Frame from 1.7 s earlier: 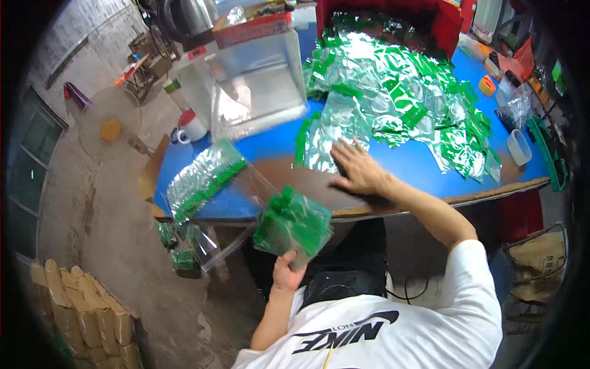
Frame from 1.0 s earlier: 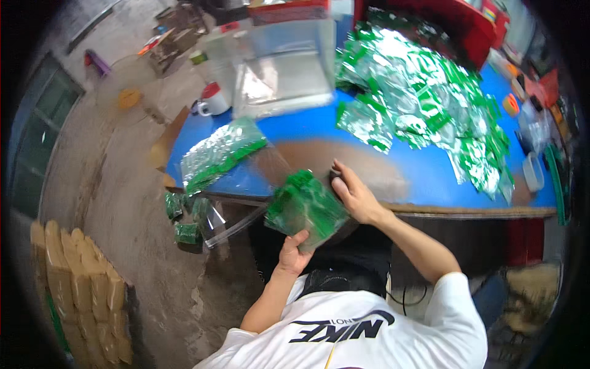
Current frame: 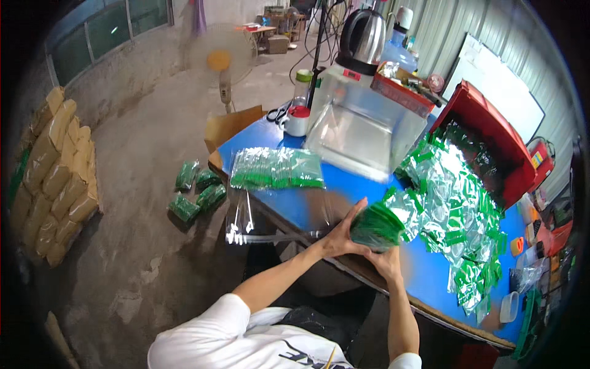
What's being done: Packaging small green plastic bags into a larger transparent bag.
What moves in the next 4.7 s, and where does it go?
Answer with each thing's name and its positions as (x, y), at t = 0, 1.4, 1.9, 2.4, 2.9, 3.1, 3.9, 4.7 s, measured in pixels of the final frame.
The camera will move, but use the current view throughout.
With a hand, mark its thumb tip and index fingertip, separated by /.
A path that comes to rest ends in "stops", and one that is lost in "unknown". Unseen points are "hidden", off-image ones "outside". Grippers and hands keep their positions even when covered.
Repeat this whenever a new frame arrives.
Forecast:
stack of small green bags: (377, 227) (337, 284) (390, 230) (384, 227) (371, 208) (353, 237) (307, 185) (322, 181)
large transparent bag with green bags: (276, 180) (276, 180) (276, 180) (275, 184) (291, 197) (300, 198) (299, 205) (316, 208)
left hand: (368, 253)/(361, 198) (318, 283)/(325, 241) (265, 230)/(285, 206) (260, 221)/(272, 204) (315, 219)/(316, 214) (319, 206)/(317, 199) (272, 161)/(266, 155) (278, 164)/(288, 165)
right hand: (360, 252)/(379, 226) (342, 299)/(360, 259) (374, 249)/(415, 236) (378, 240)/(415, 226) (388, 221)/(377, 213) (362, 234)/(359, 223) (312, 185)/(329, 192) (327, 184)/(342, 182)

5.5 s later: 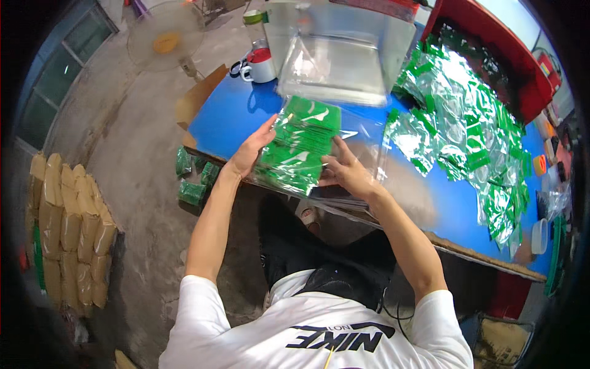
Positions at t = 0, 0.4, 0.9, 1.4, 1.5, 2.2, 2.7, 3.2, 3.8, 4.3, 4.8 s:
stack of small green bags: (311, 120) (312, 119) (328, 123) (330, 118) (337, 120) hidden hidden hidden hidden hidden hidden
large transparent bag with green bags: (304, 150) (305, 151) (316, 153) (310, 148) (315, 148) (254, 132) stops
stack of small green bags: hidden hidden hidden hidden hidden hidden (320, 190) (328, 194) (337, 204) (354, 206) (372, 272)
left hand: (272, 131)/(277, 118) (284, 170)/(283, 118) (281, 166)/(294, 117) (323, 158)/(327, 123) (320, 160)/(327, 127) (306, 199)/(308, 210) (321, 210)/(322, 203) (327, 212)/(329, 207) (345, 225)/(345, 216) (353, 227)/(355, 218) (362, 248)/(372, 237)
right hand: (322, 157)/(331, 136) (318, 166)/(332, 136) (331, 168)/(331, 158) (406, 168)/(416, 141) (428, 142)/(446, 115) (362, 164)/(384, 136) (358, 197)/(366, 168) (357, 214)/(367, 180) (383, 206)/(372, 186) (398, 203)/(402, 185) (391, 245)/(383, 234)

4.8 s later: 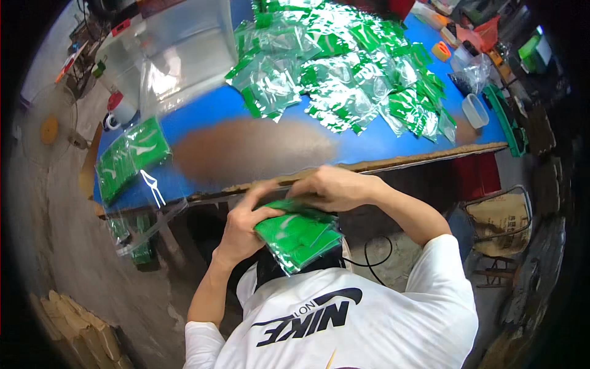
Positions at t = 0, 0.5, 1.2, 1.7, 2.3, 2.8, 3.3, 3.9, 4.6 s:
stack of small green bags: (300, 236) (225, 206) (217, 200) (220, 194) (233, 190) (241, 193) (264, 188) (254, 192) (222, 211)
left hand: (276, 219)/(277, 204) (235, 227)/(228, 211) (229, 217)/(225, 204) (231, 213)/(229, 201) (241, 209)/(242, 197) (247, 214)/(249, 201) (269, 214)/(269, 200) (261, 217)/(260, 201) (233, 238)/(225, 218)
right hand: (303, 201)/(290, 195) (340, 96)/(324, 76) (274, 158)/(269, 130) (272, 191)/(255, 168) (285, 182)/(279, 153) (300, 181)/(298, 161) (324, 148)/(323, 126) (311, 160)/(313, 135) (252, 140)/(259, 105)

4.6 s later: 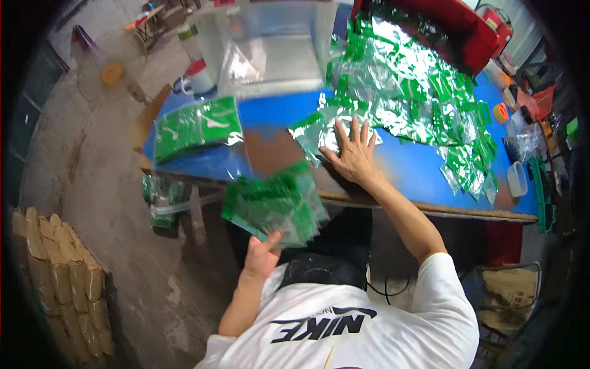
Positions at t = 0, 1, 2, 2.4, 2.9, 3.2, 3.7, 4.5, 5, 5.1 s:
stack of small green bags: (275, 205) (281, 200) (291, 198) (283, 200) (284, 194) (281, 194) (278, 196) (289, 190) stops
left hand: (278, 233)/(275, 213) (284, 224)/(283, 205) (295, 221)/(296, 206) (286, 224)/(285, 205) (286, 216)/(287, 202) (287, 218)/(290, 202) (285, 219)/(284, 200) (288, 213)/(291, 200) stops
right hand: (321, 150)/(335, 120) (335, 174)/(336, 142) (352, 175)/(351, 153) (313, 158)/(313, 138) (346, 128)/(353, 108) (327, 155)/(324, 143) (333, 152)/(343, 129) (362, 170)/(367, 147) (335, 169)/(333, 149) (347, 122)/(355, 102)

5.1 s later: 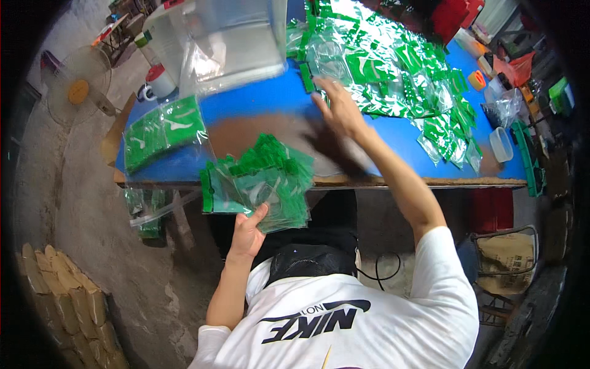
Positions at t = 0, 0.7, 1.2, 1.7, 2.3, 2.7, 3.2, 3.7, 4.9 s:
stack of small green bags: (258, 183) (257, 186) (261, 187) (242, 124) (250, 127) (249, 131) (253, 129) (266, 119) (254, 184)
left hand: (264, 206)/(263, 191) (264, 206)/(264, 191) (271, 208)/(271, 193) (261, 157)/(256, 143) (261, 152)/(252, 127) (258, 152)/(242, 121) (265, 149)/(235, 106) (271, 159)/(253, 120) (209, 173)/(219, 157)
right hand: (311, 105)/(317, 83) (301, 132)/(300, 120) (281, 150)/(290, 143) (268, 136)/(294, 69) (270, 154)/(275, 104) (273, 157)/(279, 106) (260, 158)/(265, 111) (284, 132)/(288, 109) (250, 204)/(246, 165)

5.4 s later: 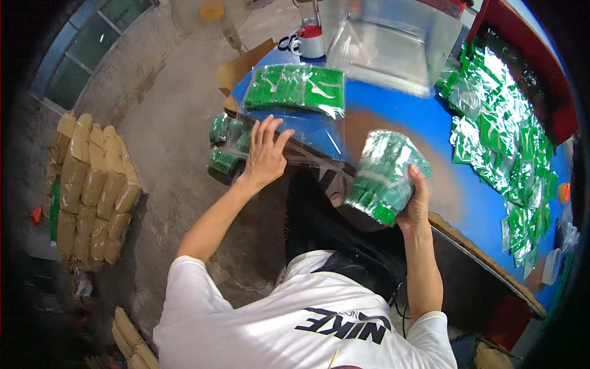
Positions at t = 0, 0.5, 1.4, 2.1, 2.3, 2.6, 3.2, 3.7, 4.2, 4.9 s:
large transparent bag with green bags: (293, 101) (313, 116) (315, 117) (339, 133) (341, 131) (349, 134) (366, 143) (385, 138) stops
stack of small green bags: (385, 177) (393, 163) (318, 118) (350, 119) (355, 117) (368, 118) (379, 116) (394, 108) hidden hidden
left hand: (283, 148)/(291, 130) (343, 149)/(342, 146) (384, 121)/(384, 119) (319, 91)/(318, 75) (311, 111)/(315, 101) (327, 118)/(324, 106) (368, 113)/(368, 101) (373, 126)/(367, 103) (445, 243)/(483, 205) unknown
right hand: (411, 166)/(390, 160) (404, 150)/(397, 147) (355, 103)/(340, 111) (387, 123)/(372, 125) (370, 110)/(349, 110) (373, 108)/(342, 106) (400, 121)/(400, 144) (408, 137)/(411, 156) (503, 171)/(497, 175) (523, 152)/(535, 146)

